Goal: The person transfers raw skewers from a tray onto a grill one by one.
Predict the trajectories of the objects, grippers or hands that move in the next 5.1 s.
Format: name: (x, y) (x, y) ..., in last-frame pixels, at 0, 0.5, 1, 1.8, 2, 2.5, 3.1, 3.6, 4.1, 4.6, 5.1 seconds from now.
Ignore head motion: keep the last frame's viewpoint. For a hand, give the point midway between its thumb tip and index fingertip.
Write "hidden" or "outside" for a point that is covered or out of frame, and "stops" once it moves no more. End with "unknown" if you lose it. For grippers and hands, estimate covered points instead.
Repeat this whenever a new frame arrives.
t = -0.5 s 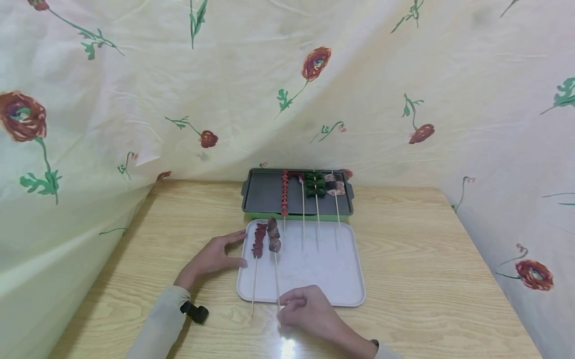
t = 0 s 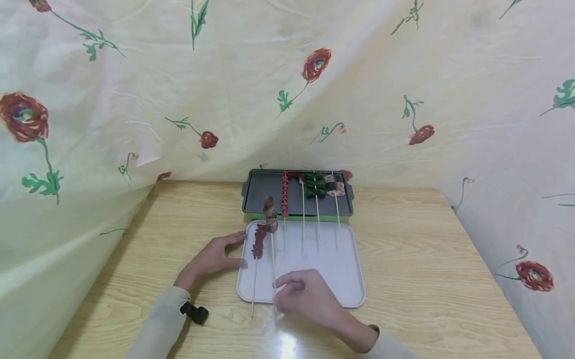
skewer of brown meat chunks: (271, 223) (273, 195) (275, 184) (274, 180) (274, 183) (275, 186) stops
right hand: (284, 294) (284, 259) (281, 234) (278, 221) (279, 220) (279, 220) (282, 226) (286, 234) (281, 251) (270, 285) (265, 301)

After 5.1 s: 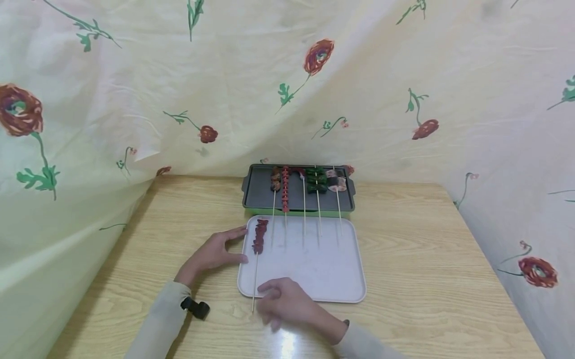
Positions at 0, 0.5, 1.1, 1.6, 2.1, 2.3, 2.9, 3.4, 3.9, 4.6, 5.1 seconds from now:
skewer of dark red meat: (259, 242) (258, 242) (260, 241) (259, 241) (256, 232) (258, 225) (265, 192) (259, 179) (264, 177) (263, 182) (263, 185)
right hand: (265, 298) (261, 301) (264, 298) (266, 305) (269, 298) (269, 290) (271, 251) (263, 233) (266, 222) (265, 220) (268, 225)

